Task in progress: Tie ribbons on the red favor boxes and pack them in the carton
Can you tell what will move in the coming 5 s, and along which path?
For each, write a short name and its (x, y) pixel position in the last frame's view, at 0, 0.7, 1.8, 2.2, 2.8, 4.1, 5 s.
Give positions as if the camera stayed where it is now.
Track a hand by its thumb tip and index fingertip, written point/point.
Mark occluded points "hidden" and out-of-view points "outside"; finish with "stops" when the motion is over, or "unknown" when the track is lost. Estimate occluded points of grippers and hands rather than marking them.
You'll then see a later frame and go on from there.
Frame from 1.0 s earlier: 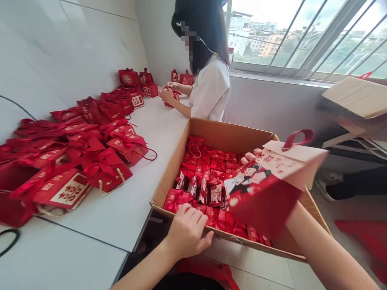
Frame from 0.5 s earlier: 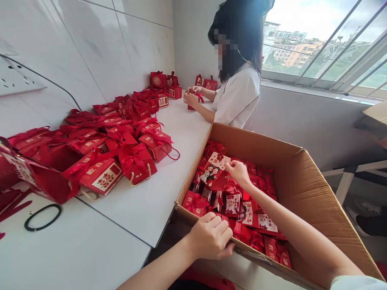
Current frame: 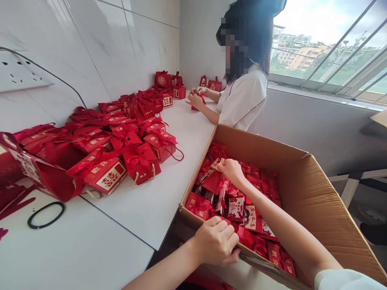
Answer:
red favor box with cartoon bride in white gown and groom: (211, 176) hidden (210, 176) (266, 203) (225, 182) (207, 188) hidden
left hand: (239, 247)/(231, 242) (238, 248)/(230, 242) (237, 245)/(231, 242) (236, 232)/(242, 217) (237, 240)/(244, 225) (235, 247)/(236, 243) unknown

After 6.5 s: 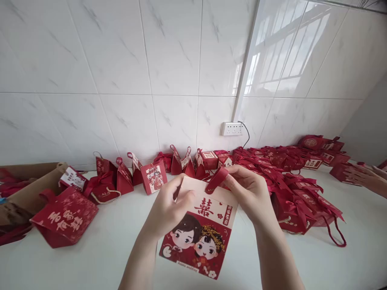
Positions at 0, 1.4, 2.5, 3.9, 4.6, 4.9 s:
red favor box with cartoon couple in traditional dress: (200, 227) (211, 227) (215, 222) (216, 212) (267, 228) (265, 231)
left hand: (195, 189)/(193, 195) (204, 180)/(201, 197) (210, 188)/(209, 191) (209, 182)/(206, 171) (282, 271)/(287, 266) (276, 266)/(279, 265)
right hand: (221, 173)/(217, 177) (217, 190)/(211, 191) (215, 186)/(215, 192) (223, 176)/(226, 187) (259, 155)/(234, 169) unknown

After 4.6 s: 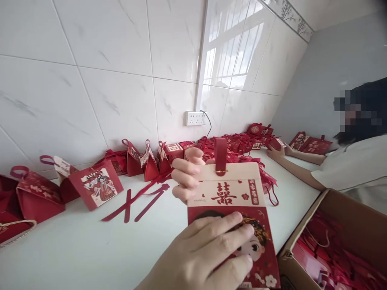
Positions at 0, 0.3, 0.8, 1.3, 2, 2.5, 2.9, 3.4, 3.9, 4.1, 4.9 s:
red favor box with cartoon couple in traditional dress: (230, 224) (228, 226) (200, 200) (197, 201) (193, 187) (178, 194) (174, 199) (208, 287) outside outside outside
left hand: (247, 276)/(251, 264) (241, 274)/(243, 266) (172, 192)/(165, 173) (175, 180)/(175, 181) (173, 183)/(158, 162) (187, 211)/(213, 193) (190, 222)/(214, 201) (205, 220)/(190, 182) (261, 257)/(252, 255) (314, 281)/(301, 256) outside

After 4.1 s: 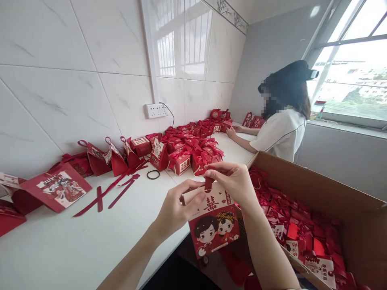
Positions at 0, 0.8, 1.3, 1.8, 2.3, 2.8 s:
red favor box with cartoon couple in traditional dress: (212, 217) (256, 221) (325, 254) (307, 213) (274, 211) (263, 211)
left hand: (204, 193)/(205, 186) (240, 187)/(232, 196) (291, 230)/(297, 232) (251, 224)/(255, 215) (248, 223)/(255, 217) (248, 222)/(255, 217)
right hand: (203, 171)/(203, 169) (275, 218)/(247, 217) (365, 265)/(301, 240) (315, 215)/(321, 202) (269, 209)/(275, 199) (258, 210)/(264, 200)

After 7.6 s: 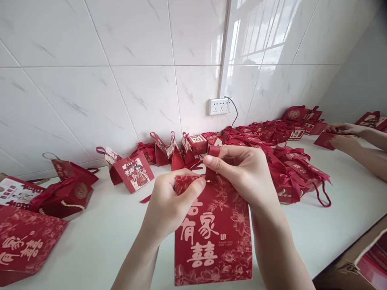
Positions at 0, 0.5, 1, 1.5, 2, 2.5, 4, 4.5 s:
red floral favor box with calligraphy: (212, 228) (196, 189) (220, 184) (222, 211) (214, 214) (211, 216) (226, 227) (232, 242)
left hand: (205, 177)/(202, 189) (187, 172)/(189, 169) (213, 186)/(206, 167) (213, 177)/(213, 174) (214, 183)/(215, 179) (215, 188)/(210, 188) (216, 183)/(214, 185) (214, 187)/(211, 203)
right hand: (201, 159)/(218, 175) (207, 151)/(216, 146) (219, 157)/(218, 169) (215, 160)/(215, 153) (212, 163)/(207, 158) (206, 165)/(206, 166) (215, 171)/(214, 163) (220, 168)/(212, 158)

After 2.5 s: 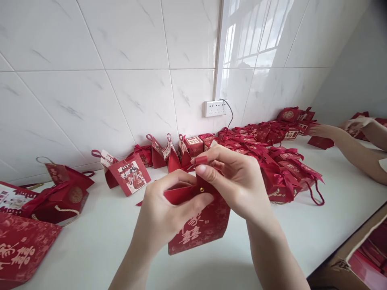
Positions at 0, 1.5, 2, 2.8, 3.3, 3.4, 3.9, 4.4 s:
red floral favor box with calligraphy: (201, 216) (216, 226) (220, 241) (223, 243) (222, 241) (221, 240) (205, 222) hidden
left hand: (206, 188)/(201, 189) (207, 183)/(205, 186) (205, 187)/(203, 203) (203, 192)/(197, 209) (203, 195)/(199, 214) (203, 196)/(195, 216) (199, 191)/(192, 214) (200, 191)/(200, 206)
right hand: (196, 166)/(196, 167) (205, 171)/(205, 164) (209, 169)/(201, 160) (206, 166)/(203, 159) (204, 168)/(203, 158) (203, 170)/(204, 160) (200, 169)/(202, 158) (192, 171)/(224, 199)

